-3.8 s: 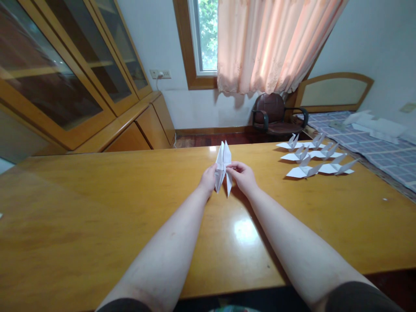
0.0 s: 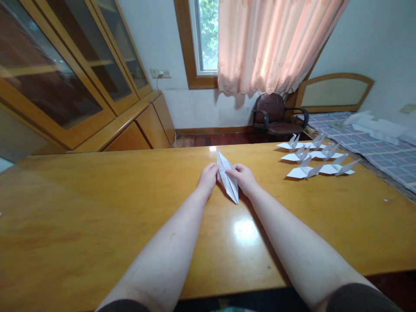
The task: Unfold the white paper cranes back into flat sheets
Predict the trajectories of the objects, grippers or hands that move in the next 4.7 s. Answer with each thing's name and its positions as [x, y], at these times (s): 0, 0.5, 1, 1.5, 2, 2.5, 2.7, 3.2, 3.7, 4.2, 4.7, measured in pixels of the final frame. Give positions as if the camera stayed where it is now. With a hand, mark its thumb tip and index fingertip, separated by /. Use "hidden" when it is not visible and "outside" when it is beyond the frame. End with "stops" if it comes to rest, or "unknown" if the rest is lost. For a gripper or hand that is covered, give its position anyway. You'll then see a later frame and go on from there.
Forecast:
white origami crane paper: [227, 176] [229, 173] [228, 171] [230, 168] [232, 169] [228, 171] [230, 170] [229, 170] [226, 169] [228, 169] [232, 164]
left hand: [220, 166]/[220, 170] [223, 170]/[224, 167] [224, 167]/[219, 165] [224, 169]/[220, 166] [226, 167]/[226, 166] [225, 170]/[221, 168] [228, 173]/[224, 169] [221, 169]/[220, 170] [214, 170]/[220, 168] [222, 169]/[226, 168] [229, 172]/[228, 170]
right hand: [226, 171]/[231, 174] [231, 167]/[236, 170] [228, 170]/[228, 168] [230, 168]/[234, 158] [234, 165]/[237, 162] [230, 167]/[230, 166] [232, 167]/[231, 167] [227, 170]/[228, 168] [234, 163]/[233, 170] [229, 167]/[230, 169] [230, 170]/[228, 167]

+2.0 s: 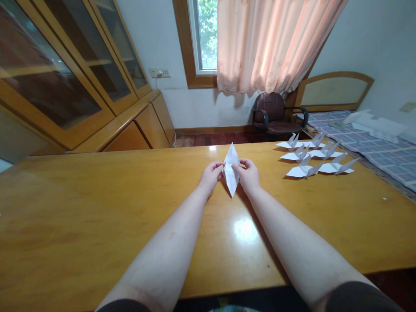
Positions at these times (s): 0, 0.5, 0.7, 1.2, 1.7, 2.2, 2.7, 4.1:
left hand: [226, 166]/[225, 166] [224, 170]/[221, 167] [228, 173]/[223, 169] [220, 169]/[219, 170] [213, 170]/[220, 168] [222, 168]/[226, 168] [229, 172]/[227, 170] [229, 176]/[232, 170]
right hand: [233, 165]/[236, 162] [229, 167]/[229, 166] [231, 166]/[230, 167] [227, 169]/[228, 168] [233, 163]/[233, 170] [229, 166]/[229, 169] [229, 170]/[228, 167] [235, 163]/[237, 162]

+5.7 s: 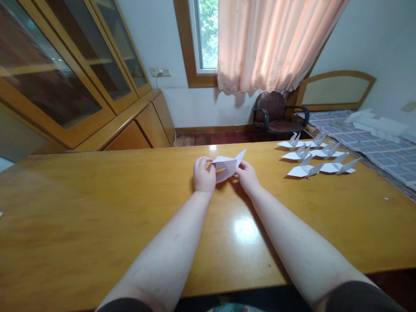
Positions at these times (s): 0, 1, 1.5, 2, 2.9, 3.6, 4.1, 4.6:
white origami crane paper: [226, 166] [225, 166] [221, 157] [222, 161] [224, 162] [220, 161] [221, 157] [223, 164]
left hand: [212, 164]/[214, 162] [220, 163]/[218, 156] [219, 162]/[217, 162] [222, 163]/[218, 160] [222, 163]/[221, 162] [213, 160]/[214, 158] [210, 159]/[210, 156] [217, 165]/[220, 162]
right hand: [231, 167]/[232, 166] [235, 164]/[238, 165] [232, 168]/[239, 170] [244, 158]/[239, 160] [241, 157]/[232, 157] [236, 162]/[234, 162] [249, 159]/[249, 159] [236, 161]/[224, 167]

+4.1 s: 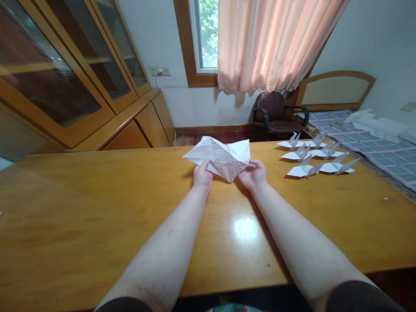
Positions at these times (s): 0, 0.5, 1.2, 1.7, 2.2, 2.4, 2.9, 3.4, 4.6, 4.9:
left hand: [209, 159]/[209, 156] [217, 165]/[219, 162] [221, 162]/[222, 161] [219, 160]/[217, 159] [226, 168]/[218, 157] [227, 170]/[218, 157] [222, 165]/[216, 161] [223, 167]/[215, 161] [212, 163]/[212, 164] [209, 163]/[208, 163]
right hand: [249, 159]/[249, 158] [236, 161]/[224, 167] [244, 158]/[239, 157] [239, 160]/[238, 154] [237, 162]/[237, 156] [239, 161]/[241, 154] [238, 161]/[243, 155] [232, 164]/[235, 160] [233, 162]/[230, 161] [238, 159]/[236, 159]

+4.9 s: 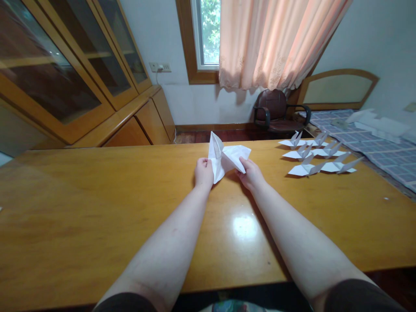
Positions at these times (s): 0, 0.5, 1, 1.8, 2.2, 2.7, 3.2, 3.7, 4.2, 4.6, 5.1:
white origami crane paper: [227, 158] [226, 160] [226, 159] [226, 158] [222, 167] [229, 170] [227, 170] [228, 171] [228, 170] [226, 167] [228, 166]
left hand: [210, 161]/[209, 161] [211, 163]/[212, 159] [209, 160]/[201, 156] [212, 159]/[212, 158] [222, 174]/[221, 163] [232, 181]/[225, 165] [230, 182]/[221, 166] [235, 189]/[221, 166] [232, 184]/[228, 170] [235, 187]/[233, 188] [237, 185]/[236, 183]
right hand: [239, 158]/[238, 157] [239, 157]/[237, 155] [244, 155]/[242, 155] [242, 161]/[244, 164] [242, 167]/[242, 160] [227, 173]/[224, 165] [232, 189]/[232, 169] [241, 196]/[236, 175] [240, 191]/[238, 189] [245, 185]/[244, 184] [244, 182]/[242, 184]

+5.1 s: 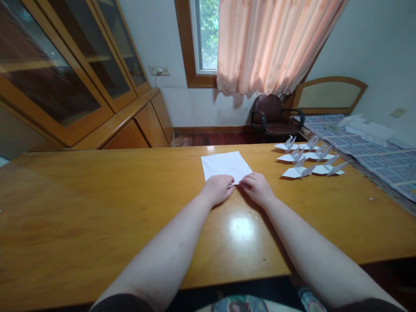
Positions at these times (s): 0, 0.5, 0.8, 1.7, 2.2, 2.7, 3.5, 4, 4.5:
white origami crane paper: [226, 169] [225, 170] [225, 172] [224, 167] [224, 167] [223, 167] [226, 167] [225, 173] [232, 178]
left hand: [234, 187]/[233, 185] [232, 186]/[232, 188] [232, 188]/[231, 191] [236, 196]/[237, 179] [235, 193]/[236, 181] [229, 184]/[229, 186] [234, 197]/[223, 189] [217, 178]/[215, 175] [231, 189]/[226, 174]
right hand: [241, 184]/[239, 186] [240, 185]/[239, 186] [240, 189]/[240, 191] [243, 189]/[243, 183] [250, 181]/[248, 176] [239, 189]/[235, 184] [233, 193]/[229, 182] [231, 202]/[228, 192] [227, 184]/[222, 174]

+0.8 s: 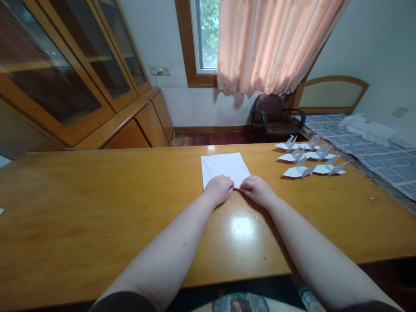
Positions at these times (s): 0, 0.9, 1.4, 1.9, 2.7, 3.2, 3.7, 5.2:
white origami crane paper: [225, 172] [224, 167] [224, 167] [223, 166] [226, 167] [225, 172] [232, 177] [230, 179]
left hand: [232, 188]/[231, 190] [237, 196]/[238, 179] [235, 193]/[236, 180] [229, 183]/[229, 185] [234, 197]/[223, 189] [217, 178]/[216, 174] [231, 189]/[226, 174] [187, 166]/[178, 161]
right hand: [241, 188]/[240, 191] [244, 188]/[243, 182] [250, 180]/[248, 175] [240, 189]/[235, 183] [233, 193]/[229, 182] [232, 201]/[229, 192] [227, 183]/[222, 174] [222, 181]/[234, 163]

